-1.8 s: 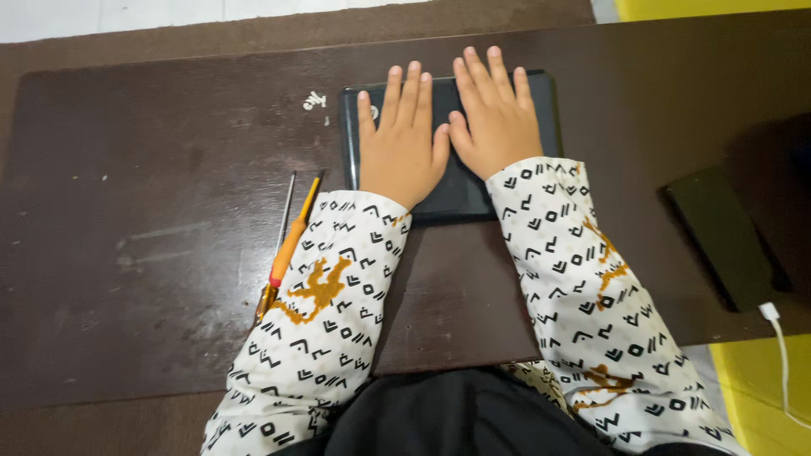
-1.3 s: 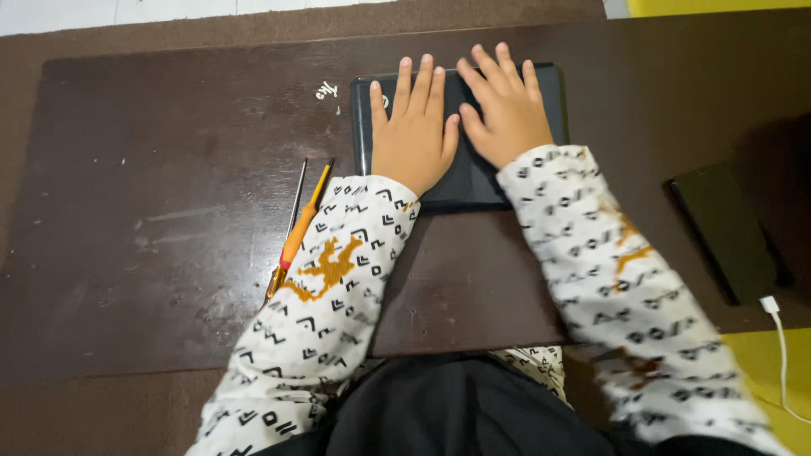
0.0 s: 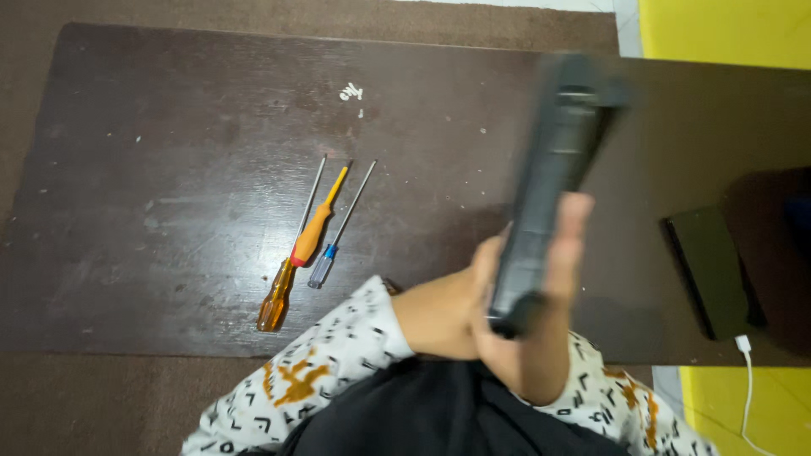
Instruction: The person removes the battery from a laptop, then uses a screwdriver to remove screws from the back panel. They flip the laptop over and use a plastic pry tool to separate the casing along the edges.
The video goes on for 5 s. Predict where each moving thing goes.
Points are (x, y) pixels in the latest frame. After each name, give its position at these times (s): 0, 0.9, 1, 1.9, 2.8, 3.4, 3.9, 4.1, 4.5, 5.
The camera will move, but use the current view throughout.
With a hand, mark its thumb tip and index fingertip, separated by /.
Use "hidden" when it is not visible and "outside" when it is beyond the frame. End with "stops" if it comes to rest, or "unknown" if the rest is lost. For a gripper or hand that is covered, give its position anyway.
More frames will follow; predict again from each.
black laptop: (542, 196) (475, 249) (474, 249) (474, 256) stops
black laptop battery: (590, 86) (479, 187) (479, 188) (491, 190) (477, 180) (473, 185) (471, 192) (469, 189) (488, 125) (484, 120)
long screwdriver with amber handle: (289, 260) (289, 260) (289, 260) (289, 260) (289, 260) (289, 260) (289, 260) (289, 260) (289, 260) (301, 215)
left hand: (506, 344)/(509, 253) (399, 242)/(386, 201) (398, 239)/(387, 200) (449, 201)/(442, 179) (495, 199)/(482, 181) (394, 234)/(383, 206) (383, 238)/(385, 207) (383, 239)/(387, 207) (385, 237)/(390, 206) (320, 252)/(302, 228)
right hand: (567, 254)/(575, 210) (433, 312)/(396, 284) (455, 325)/(424, 279) (558, 252)/(555, 209) (558, 255)/(551, 210) (554, 254)/(550, 212) (502, 207)/(497, 180) (499, 198)/(496, 179) (511, 135)/(509, 117) (476, 349)/(467, 277)

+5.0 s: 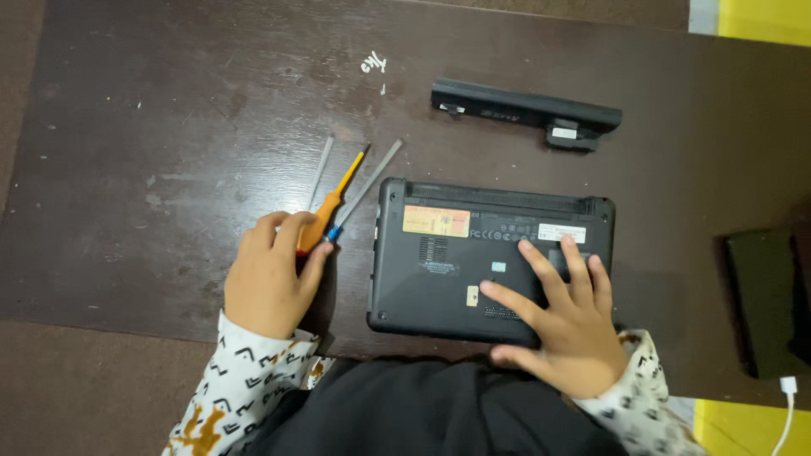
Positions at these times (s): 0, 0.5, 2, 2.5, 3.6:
black laptop: (492, 262) (483, 236) (491, 214) stops
orange screwdriver with red cap: (326, 210) (304, 180) (729, 341) (680, 347) (683, 357)
screwdriver with clear blue handle: (342, 222) (320, 181) stops
long screwdriver with amber handle: (312, 203) (291, 175) (284, 216) stops
left hand: (329, 248)/(311, 221) (301, 208)/(285, 188) (417, 305)/(404, 204) stops
right hand: (490, 368)/(488, 291) (477, 332)/(481, 257) (697, 320)/(801, 322) (667, 343)/(719, 336) (664, 370)/(704, 345)

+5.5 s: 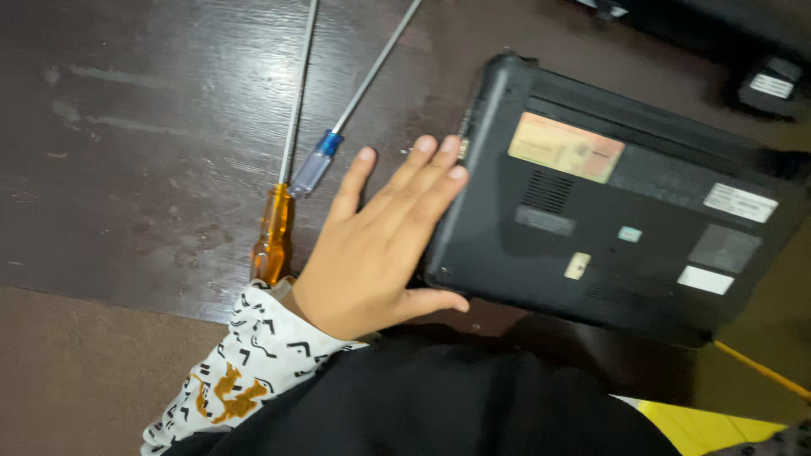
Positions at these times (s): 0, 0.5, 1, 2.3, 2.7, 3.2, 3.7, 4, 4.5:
orange screwdriver with red cap: hidden hidden (644, 389) (425, 393) outside outside outside outside (763, 418)
left hand: (470, 310)/(459, 172) (453, 307)/(461, 179) (449, 303)/(457, 179) (463, 301)/(492, 238) (471, 289)/(478, 272) (462, 306)/(448, 274) (458, 297)/(442, 265) (460, 299)/(443, 269) (761, 437)/(757, 375)

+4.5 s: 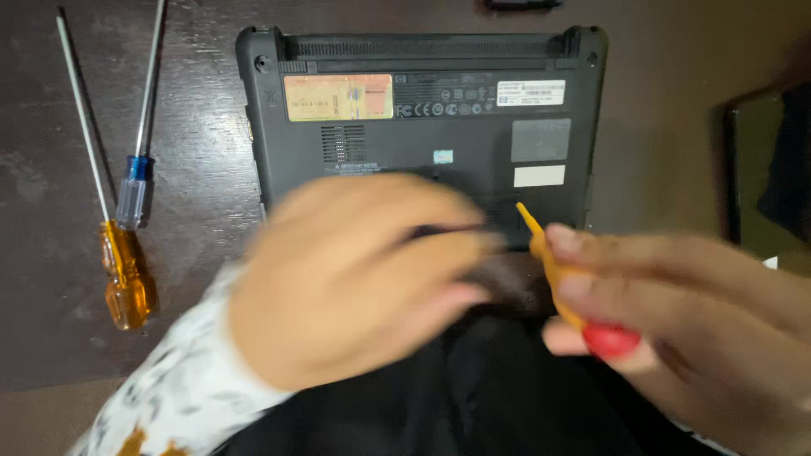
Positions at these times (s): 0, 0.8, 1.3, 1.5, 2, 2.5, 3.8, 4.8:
orange screwdriver with red cap: (570, 289) (623, 220) (621, 225) (632, 225) (638, 238) (643, 226) (630, 226) (644, 230)
left hand: (465, 296)/(480, 243) (647, 239)/(618, 206) (608, 246)/(662, 210) (650, 254)/(630, 216) (630, 265)/(663, 221) (636, 251)/(608, 220) (625, 260)/(609, 223) (622, 255)/(629, 223)
right hand: (567, 338)/(577, 271) (655, 253)/(658, 228) (674, 241)/(615, 238) (645, 254)/(656, 183) (639, 276)/(647, 226) (625, 258)/(654, 246) (645, 251)/(657, 229) (666, 244)/(691, 212)

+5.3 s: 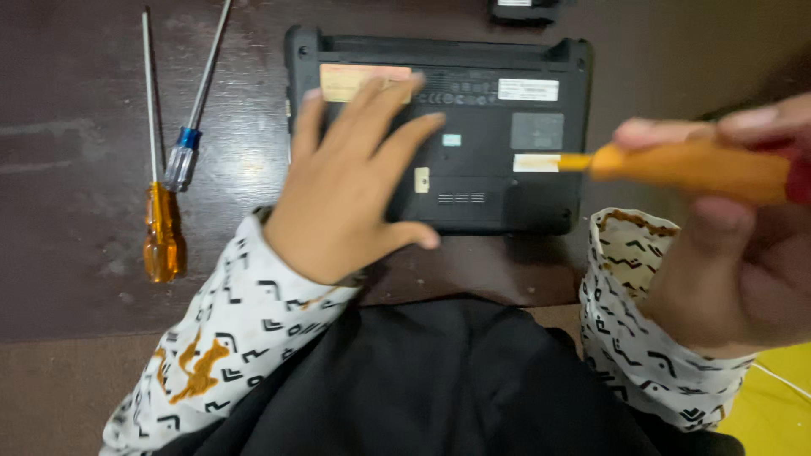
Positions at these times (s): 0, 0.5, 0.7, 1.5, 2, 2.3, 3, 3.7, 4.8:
orange screwdriver with red cap: (684, 168) (490, 152) (488, 148) (469, 175) (466, 162) (466, 160) (440, 175) (455, 170) (446, 176)
left hand: (444, 251)/(440, 114) (433, 239)/(410, 119) (432, 240)/(410, 118) (454, 184)/(470, 152) (454, 178)/(452, 150) (452, 174)/(471, 145) (438, 186)/(444, 162) (458, 187)/(464, 169) (446, 193)/(454, 166)
right hand: (713, 179)/(731, 139) (521, 149)/(532, 119) (519, 148)/(534, 114) (474, 217)/(461, 147) (485, 198)/(464, 137) (479, 166)/(475, 142) (454, 206)/(447, 161) (476, 177)/(457, 171) (459, 193)/(465, 174)

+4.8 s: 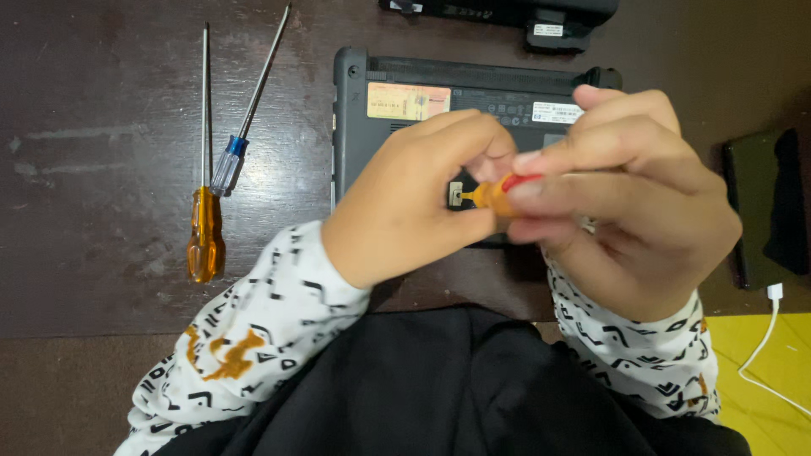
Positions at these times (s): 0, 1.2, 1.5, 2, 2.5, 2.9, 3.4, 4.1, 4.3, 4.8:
orange screwdriver with red cap: (498, 195) (517, 207) (518, 189) (509, 216) (545, 184) (725, 109) (678, 79) stops
screwdriver with clear blue handle: (243, 130) (243, 130) (243, 130) (243, 130) (243, 130) (243, 130) (224, 91) (626, 78) (613, 81) (581, 70)
left hand: (494, 210)/(506, 186) (505, 215)/(498, 186) (524, 212)/(491, 175) (501, 218)/(485, 186) (474, 247)/(469, 176) (387, 223)/(376, 173) (215, 116)/(191, 104) (511, 256)/(508, 136) (468, 262)/(455, 180) (468, 249)/(456, 186)
right hand: (516, 211)/(522, 194) (557, 183)/(482, 194) (488, 222)/(514, 163) (492, 230)/(497, 169) (577, 172)/(541, 114) (697, 119)/(729, 90) (667, 128)/(691, 98) (583, 103)/(596, 92) (569, 104)/(587, 101) (539, 100)/(546, 110)

